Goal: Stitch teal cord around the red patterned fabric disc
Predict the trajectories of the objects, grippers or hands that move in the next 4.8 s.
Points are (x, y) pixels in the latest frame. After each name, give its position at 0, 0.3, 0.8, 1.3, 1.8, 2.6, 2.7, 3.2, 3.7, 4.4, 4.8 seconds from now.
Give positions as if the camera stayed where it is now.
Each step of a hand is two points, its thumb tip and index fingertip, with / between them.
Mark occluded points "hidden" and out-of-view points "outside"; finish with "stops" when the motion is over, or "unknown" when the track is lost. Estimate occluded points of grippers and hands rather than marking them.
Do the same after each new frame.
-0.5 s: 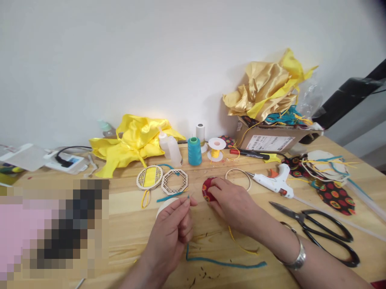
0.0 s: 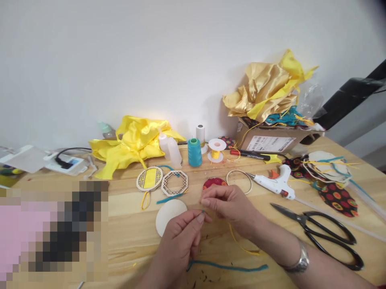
black scissors: (309, 224) (309, 224) (306, 224) (286, 234) (255, 250) (235, 237) (234, 234) (301, 230) (309, 226) stops
left hand: (203, 214)/(206, 225) (204, 214)/(209, 222) (200, 211)/(206, 218) (201, 211)/(206, 217) (202, 212)/(210, 218) (207, 218)/(215, 225) (207, 219)/(215, 225) (189, 205)/(204, 209) (177, 205)/(204, 197) (209, 217)/(217, 213) (213, 223)/(215, 236)
right hand: (200, 202)/(202, 207) (230, 163)/(227, 165) (317, 217)/(306, 215) unknown

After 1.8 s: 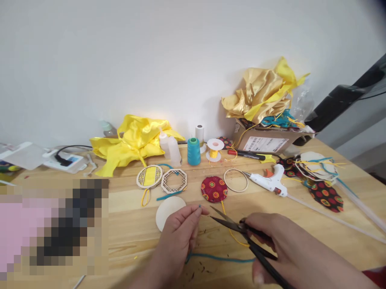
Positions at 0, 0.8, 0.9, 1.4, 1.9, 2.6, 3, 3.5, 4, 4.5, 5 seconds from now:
long teal cord: (203, 255) (202, 254) (202, 253) (203, 253) (203, 253) (204, 253) (204, 253) (201, 252) (201, 252) (199, 237) (199, 230)
black scissors: (249, 238) (231, 226) (230, 224) (290, 222) (296, 215) stops
left hand: (200, 207)/(208, 212) (205, 212)/(213, 219) (205, 212)/(213, 219) (189, 199)/(203, 204) (178, 199)/(203, 193) (207, 210)/(215, 208) (211, 216)/(212, 228) (194, 200)/(194, 207) (193, 199)/(193, 206) (191, 190)/(194, 191) (194, 189)/(198, 192)
right hand: (257, 261)/(254, 256) (225, 246)/(241, 245) (227, 242)/(241, 246) (289, 232)/(289, 229) (223, 219)/(217, 211) (210, 210)/(211, 217) (213, 205)/(215, 213) (208, 210)/(211, 211) (212, 186)/(214, 195) (200, 183)/(205, 192) (196, 191)/(194, 202)

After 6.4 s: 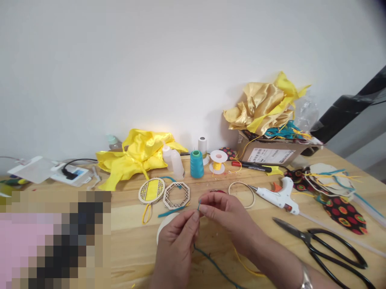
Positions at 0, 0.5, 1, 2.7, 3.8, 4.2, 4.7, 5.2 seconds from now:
long teal cord: (204, 254) (208, 256) (226, 224) (203, 264) (191, 262) (193, 268) (229, 262) (219, 237)
teal thread spool: (197, 165) (197, 165) (197, 165) (197, 165) (197, 165) (197, 165) (189, 168) (196, 163)
left hand: (198, 213)/(203, 216) (204, 218)/(209, 224) (196, 224)/(199, 218) (196, 208)/(198, 215) (192, 209)/(195, 217) (197, 214)/(198, 222) (220, 272)/(223, 287) (214, 240)/(218, 260)
right hand: (198, 208)/(198, 207) (207, 202)/(211, 209) (234, 165)/(238, 176) (263, 258)/(246, 228) (225, 86)/(196, 112) unknown

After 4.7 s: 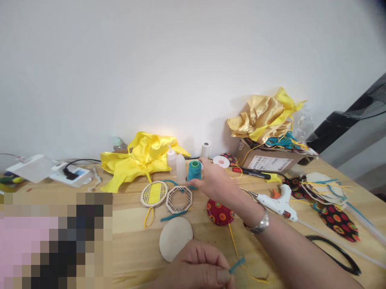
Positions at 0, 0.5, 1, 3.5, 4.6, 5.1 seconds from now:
long teal cord: (237, 265) (226, 240) outside (206, 280) (208, 276) (209, 281)
black scissors: (323, 250) (323, 250) (323, 250) (254, 247) (282, 276) (312, 244)
teal thread spool: (194, 173) (201, 167) stops
left hand: (230, 274)/outside (223, 243)/(225, 263) (220, 232)/(223, 247) (214, 222)/(218, 224) (204, 213)/(207, 212) (201, 212)/(209, 215)
right hand: (190, 181)/(196, 170) (201, 167)/(207, 153) (219, 232)/(220, 238) (236, 250)/(253, 263) outside (299, 242)/(290, 233)

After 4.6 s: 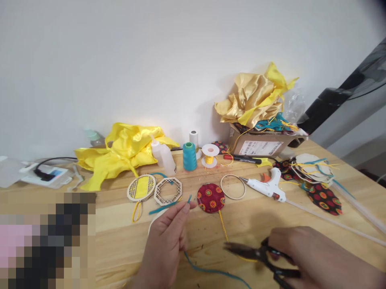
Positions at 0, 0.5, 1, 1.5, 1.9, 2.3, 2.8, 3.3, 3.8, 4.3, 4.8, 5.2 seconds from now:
long teal cord: (193, 266) (194, 270) (190, 275) (195, 266) (195, 262) (194, 262) (195, 262) (195, 262) (193, 259) (193, 261) stops
black scissors: (267, 256) (298, 224) (302, 227) stops
left hand: (189, 204)/(194, 203) (185, 203)/(196, 205) (183, 203)/(196, 226) (187, 208)/(193, 216) (181, 204)/(187, 211) (181, 203)/(187, 210) (182, 202)/(187, 208) (182, 202)/(189, 209) (186, 205)/(190, 204) (190, 205)/(194, 202) (191, 204)/(195, 206) (194, 208)/(199, 216)
right hand: (285, 272)/(282, 270) (285, 222)/(278, 215) (190, 210)/(192, 212) (221, 173)/(221, 180) (207, 204)/(208, 208) (210, 203)/(211, 209) (214, 199)/(215, 207) (217, 203)/(214, 210) (202, 205)/(202, 213) (196, 217)/(194, 221) (195, 214)/(194, 219) (198, 204)/(197, 208)

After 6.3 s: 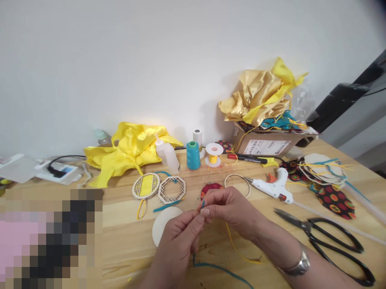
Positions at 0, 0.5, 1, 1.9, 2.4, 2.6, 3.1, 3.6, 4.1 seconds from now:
long teal cord: (197, 265) (216, 205) (248, 163) (206, 246) (201, 256) (202, 258) (198, 265) stops
left hand: (202, 213)/(206, 229) (202, 215)/(208, 224) (184, 208)/(181, 189) (206, 211)/(205, 219) (199, 206)/(197, 210) (200, 206)/(199, 210) (199, 206)/(201, 213) (201, 210)/(206, 216) (201, 206)/(205, 211)
right hand: (199, 213)/(202, 215) (246, 176)/(245, 185) (291, 146)/(293, 151) outside unknown

